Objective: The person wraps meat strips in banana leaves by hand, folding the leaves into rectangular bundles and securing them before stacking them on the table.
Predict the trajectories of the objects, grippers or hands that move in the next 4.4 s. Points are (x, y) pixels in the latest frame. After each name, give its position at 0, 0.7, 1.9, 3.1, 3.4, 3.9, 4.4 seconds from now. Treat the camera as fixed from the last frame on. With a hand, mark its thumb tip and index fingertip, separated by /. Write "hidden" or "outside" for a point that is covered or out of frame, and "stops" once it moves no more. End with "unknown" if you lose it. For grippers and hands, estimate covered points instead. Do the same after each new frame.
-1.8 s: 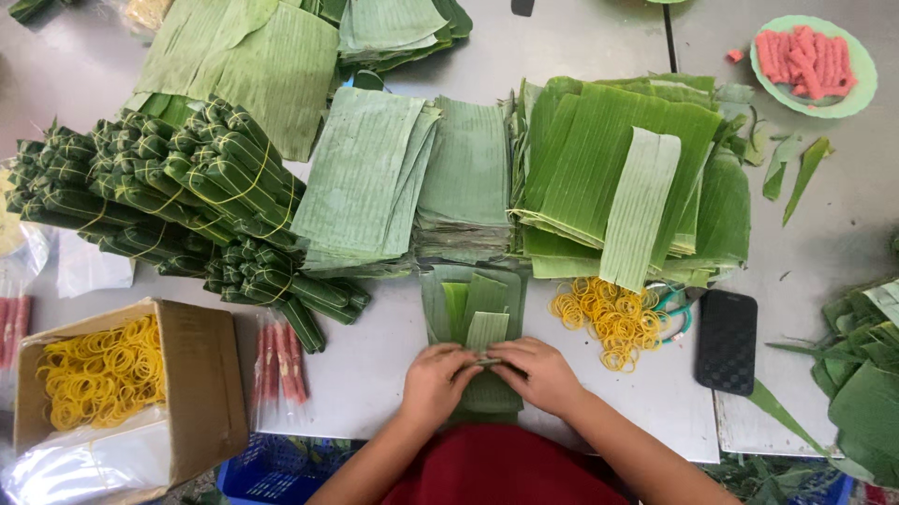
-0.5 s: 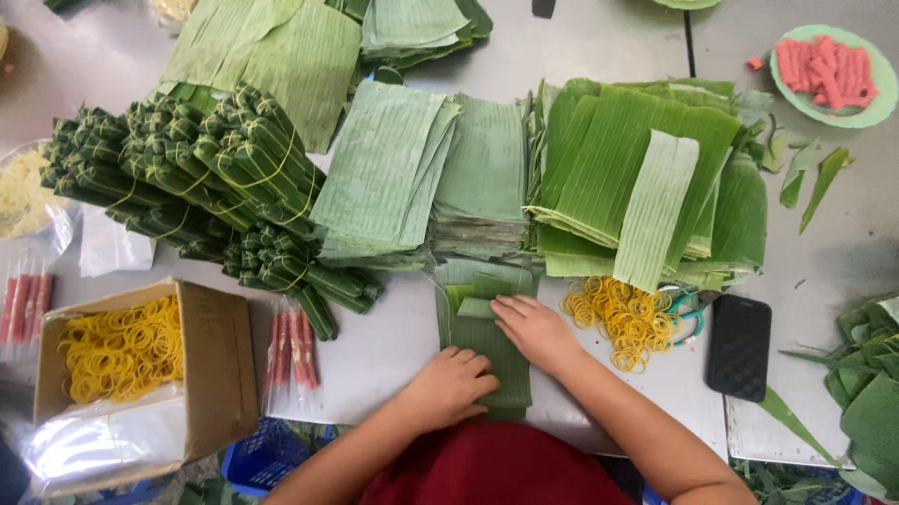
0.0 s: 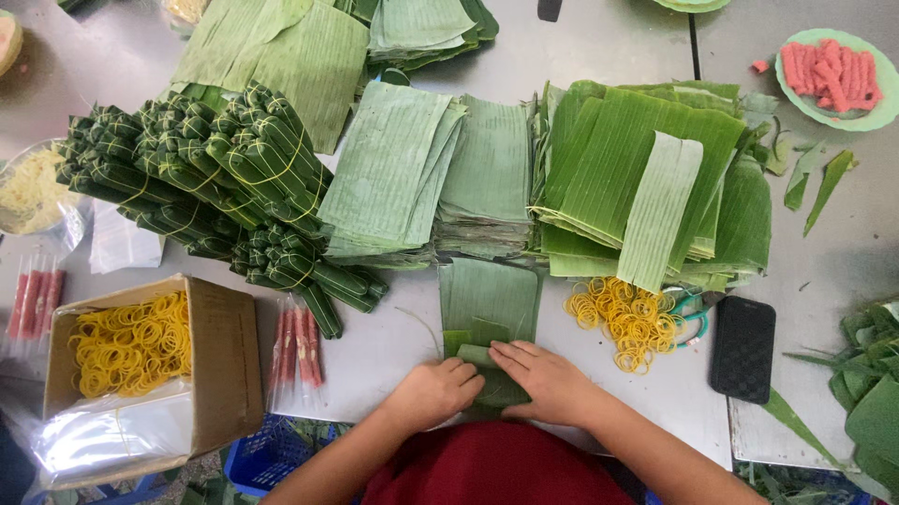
banana leaf parcel: (480, 358) (482, 359) (491, 365) (482, 341) (496, 344) (492, 330) (493, 308)
left hand: (473, 402)/(471, 392) (470, 399)/(470, 385) (475, 385)/(478, 374) (384, 426)/(365, 424) (485, 362)/(486, 347) (487, 337)/(483, 325) (485, 318)/(483, 302)
right hand: (507, 415)/(494, 350) (508, 402)/(492, 346) (506, 407)/(496, 347) (500, 364)/(502, 339) (497, 363)/(498, 344) (498, 352)/(496, 328) (499, 327)/(497, 304)

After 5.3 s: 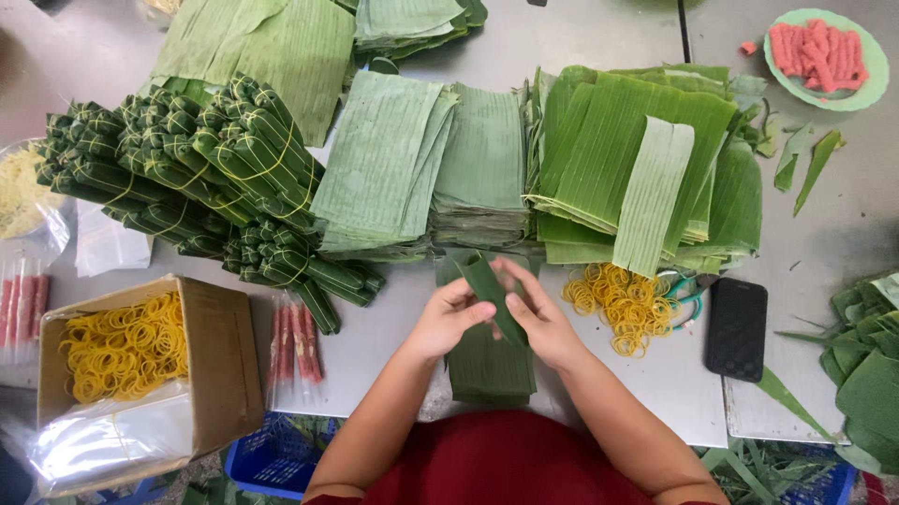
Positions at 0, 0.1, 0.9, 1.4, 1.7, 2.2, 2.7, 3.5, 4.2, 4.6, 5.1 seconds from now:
banana leaf parcel: (493, 297) (489, 303) (489, 318) (510, 367) (515, 373) (529, 353) (523, 355) (520, 344) (483, 299) (455, 289) (492, 313)
yellow rubber band: hidden hidden hidden hidden hidden hidden hidden (644, 295) (487, 311) (466, 320) (493, 314)
left hand: (489, 305)/(497, 273) (488, 312)/(498, 282) (499, 346)/(498, 291) (485, 350)/(519, 367) (497, 360)/(517, 353) (519, 391)/(532, 317) (534, 387)/(521, 315) (528, 388)/(516, 303) (497, 344)/(477, 265) (446, 293)/(450, 256) (522, 352)/(481, 276)
right hand: (507, 299)/(500, 266) (503, 320)/(499, 277) (497, 349)/(493, 306) (496, 367)/(493, 357) (500, 373)/(497, 354) (546, 327)/(534, 320) (592, 307)/(596, 298) (639, 303)/(642, 295) (510, 360)/(511, 359) (492, 369)/(495, 358) (523, 334)/(488, 304)

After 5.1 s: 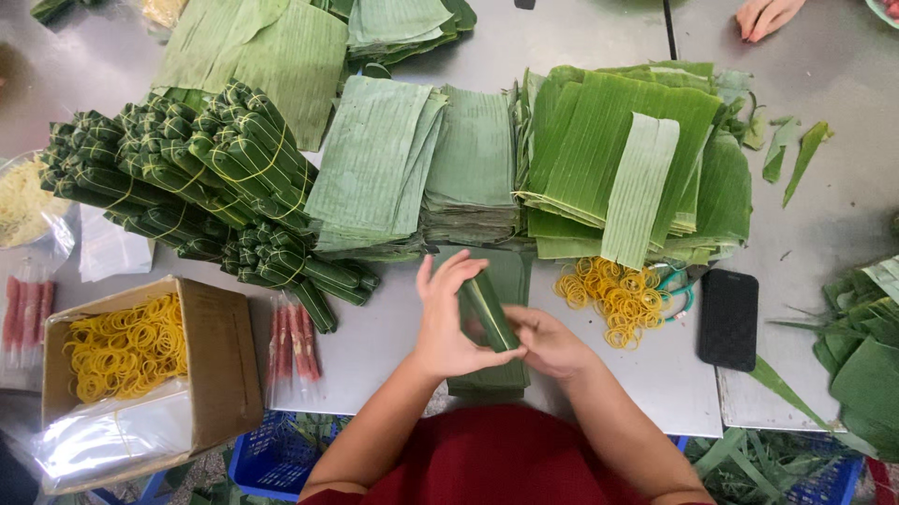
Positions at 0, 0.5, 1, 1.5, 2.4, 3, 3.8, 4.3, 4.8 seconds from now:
banana leaf parcel: (489, 311) (503, 352) (353, 290) hidden hidden hidden hidden hidden hidden
pale narrow leaf strip: (641, 191) (641, 191) (641, 191) (568, 147) hidden hidden (444, 180) (466, 203) (513, 234)
large bright green banana leaf: (608, 147) (608, 147) (608, 147) (608, 147) (610, 234) (655, 175) stops
bunch of bright green leaf strips: hidden hidden hidden hidden (499, 253) (316, 210) (445, 250) (454, 262) (485, 281)
yellow rubber band: (490, 313) (500, 351) hidden hidden hidden hidden hidden hidden hidden
left hand: (519, 349)/(477, 274) (507, 395)/(518, 304) (376, 326)/(334, 275) (437, 305)/(435, 279) (521, 280)/(532, 261) (362, 232)/(373, 206) (469, 264)/(485, 237) (486, 284)/(505, 256) (497, 297)/(518, 273)
right hand: (520, 332)/(486, 304) (532, 315)/(509, 310) (603, 266)/(619, 227) (573, 213)/(587, 186) (609, 297)/(605, 285) (670, 212)/(700, 191) (531, 297)/(514, 300) (534, 300)/(517, 301) (541, 279)/(535, 280)

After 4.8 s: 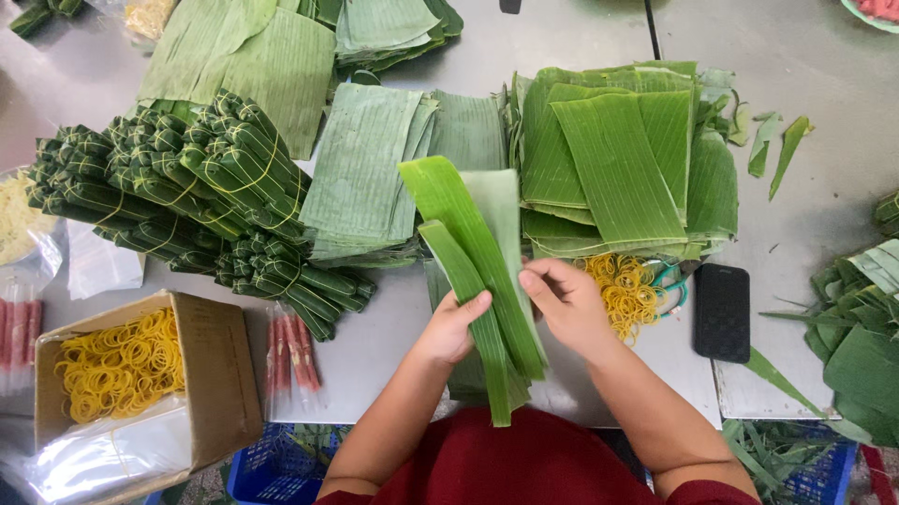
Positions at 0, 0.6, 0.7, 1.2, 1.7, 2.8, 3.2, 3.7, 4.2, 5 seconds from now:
banana leaf wrapper folded into a parcel: (464, 358) (464, 358) (464, 358) (464, 358) (464, 358) (464, 358) (464, 358) (464, 358) (464, 358) (501, 277)
pale narrow leaf strip: (499, 231) (593, 178) stops
bunch of bright green leaf strips: (475, 281) (511, 328) (530, 332) (526, 321) (484, 383) (474, 312) (481, 302) (481, 302) (482, 301) (483, 291)
plastic-wrapped pink meat strip: hidden hidden hidden hidden (268, 358) (268, 337) (465, 332) (484, 332) hidden hidden
left hand: (487, 295)/(507, 271) (511, 359)/(535, 356) (511, 371)/(539, 374) (497, 324)/(513, 337) (496, 358)/(501, 352) (282, 331)/(267, 339) (448, 329)/(453, 322) (462, 332)/(451, 339) (477, 336)/(475, 327) (467, 386)/(475, 362)
right hand: (529, 275)/(523, 276) (568, 275)/(570, 278) (541, 311)/(548, 314) (530, 284)/(525, 273) (487, 336)/(504, 329) (461, 374)/(459, 340) (493, 343)/(485, 339) (505, 337)/(515, 340) (493, 340)/(491, 324) (492, 324)/(485, 304)

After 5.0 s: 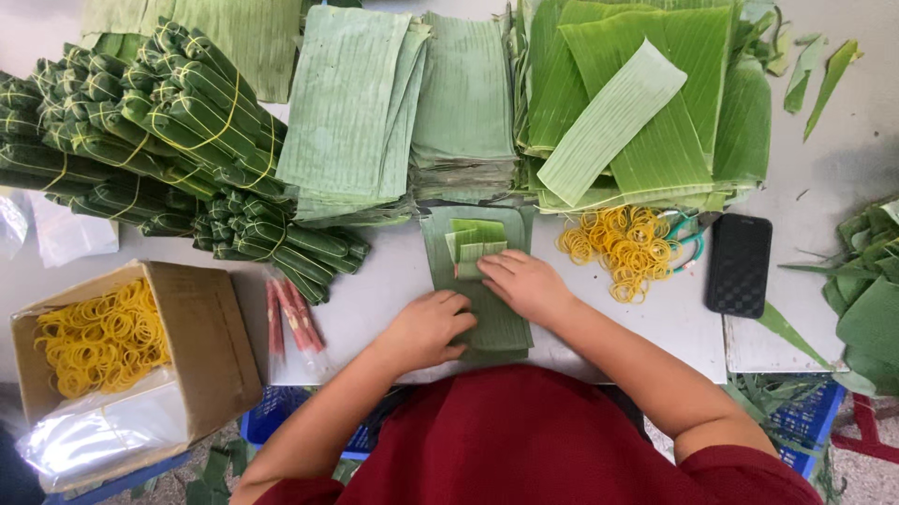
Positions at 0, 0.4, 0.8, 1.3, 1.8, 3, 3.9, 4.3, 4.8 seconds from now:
banana leaf wrapper folded into a parcel: (482, 302) (467, 296) (432, 307) (465, 304) (473, 286) (470, 249) (462, 325) (461, 356) (497, 349)
bunch of bright green leaf strips: (478, 250) (476, 269) (478, 267) (477, 269) (479, 252) hidden hidden hidden hidden
left hand: (460, 351)/(469, 326) (450, 350)/(466, 329) (455, 348)/(466, 326) (457, 349)/(467, 323) (476, 281)/(473, 274) (471, 246)/(465, 223) (481, 292)/(484, 269) (486, 300)/(485, 264) (497, 327)/(488, 257)
right hand: (487, 286)/(479, 265) (495, 310)/(481, 286) (500, 351)/(485, 286) (499, 350)/(487, 284) (498, 286)/(500, 266) (485, 256)/(481, 232) (501, 277)/(483, 248) (488, 344)/(471, 298) (498, 317)/(489, 274)

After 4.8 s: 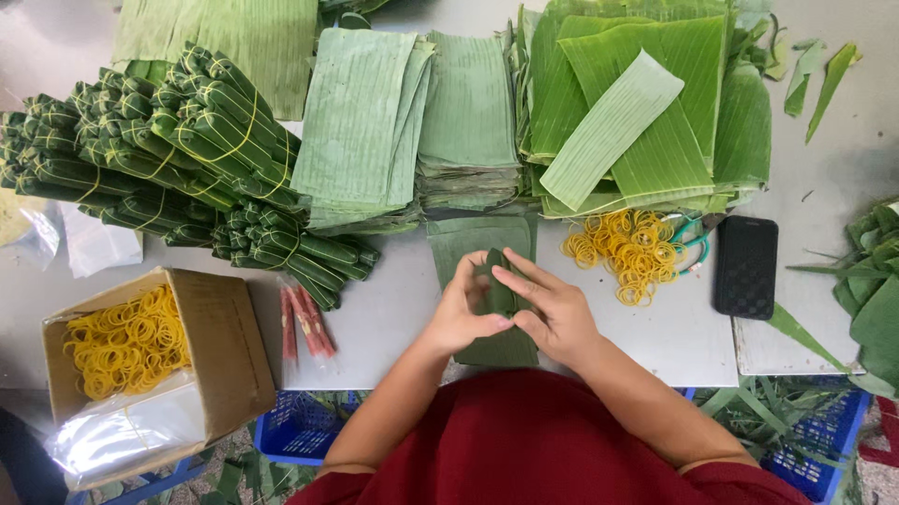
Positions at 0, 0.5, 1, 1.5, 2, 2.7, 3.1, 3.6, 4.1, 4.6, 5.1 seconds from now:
banana leaf wrapper folded into a parcel: (500, 288) (521, 315) (529, 320) (539, 328) (528, 317) (532, 320) (525, 304) (522, 319) (496, 293) (497, 316) (510, 330)
yellow rubber band: hidden hidden hidden hidden hidden hidden (669, 245) (548, 276) (493, 290) (507, 311) (508, 330)
left hand: (508, 324)/(497, 257) (494, 306)/(535, 306) (519, 355)/(532, 283) (548, 360)/(533, 287) (542, 360)/(524, 279) (546, 362)/(529, 281) (538, 345)/(516, 265) (526, 361)/(515, 275) (484, 318)/(498, 264) (521, 328)/(474, 279) (512, 379)/(512, 287)
right hand: (508, 313)/(499, 272) (504, 310)/(503, 298) (538, 284)/(525, 282) (560, 281)/(547, 283) (716, 258)/(745, 244) (616, 222)/(624, 218) (656, 231)/(658, 231) (542, 294)/(538, 297) (501, 341)/(504, 332) (524, 306)/(513, 262) (527, 320)/(508, 300)

